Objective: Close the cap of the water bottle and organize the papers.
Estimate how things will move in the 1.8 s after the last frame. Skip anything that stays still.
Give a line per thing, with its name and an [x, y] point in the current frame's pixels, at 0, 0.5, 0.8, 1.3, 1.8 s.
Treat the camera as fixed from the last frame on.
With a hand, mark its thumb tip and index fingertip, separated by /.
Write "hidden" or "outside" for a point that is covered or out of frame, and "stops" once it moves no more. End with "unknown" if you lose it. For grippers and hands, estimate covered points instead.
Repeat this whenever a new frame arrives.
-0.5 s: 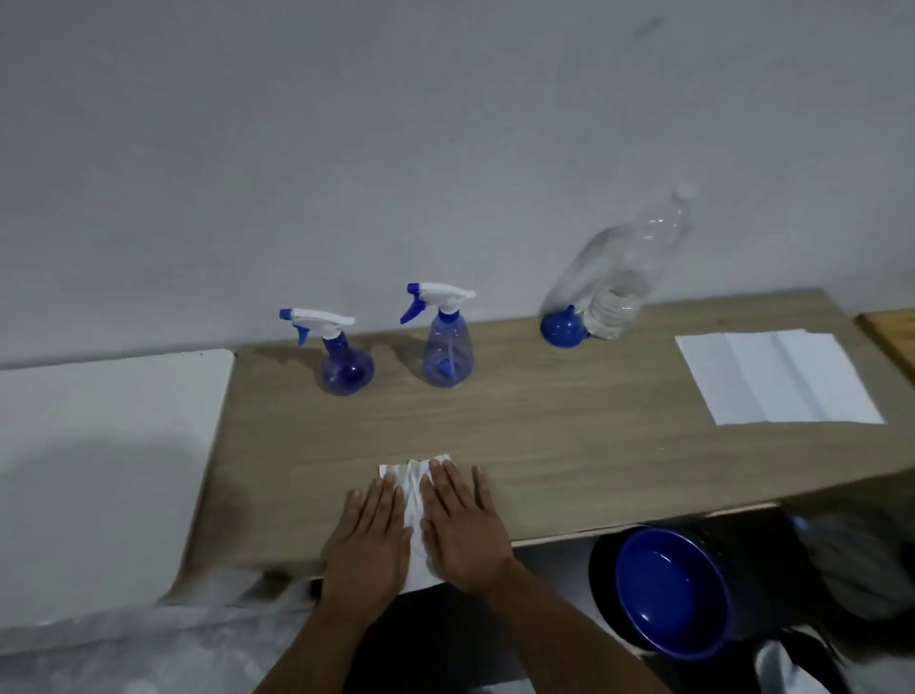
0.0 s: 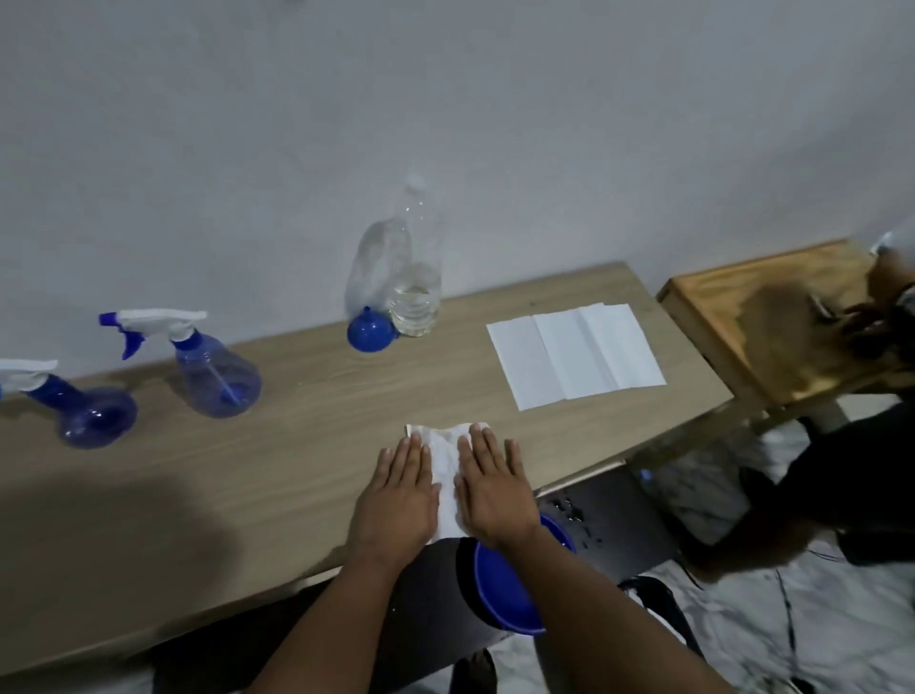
crumpled white paper towel: [446, 479] [440, 376] [433, 374] [445, 493] outside
left hand: [433, 483]/[416, 449] [428, 380]/[411, 354] [430, 386]/[413, 362] [424, 522]/[434, 494] outside
right hand: [460, 477]/[467, 439] [450, 369]/[460, 342] [441, 376]/[455, 348] [462, 523]/[454, 490] outside

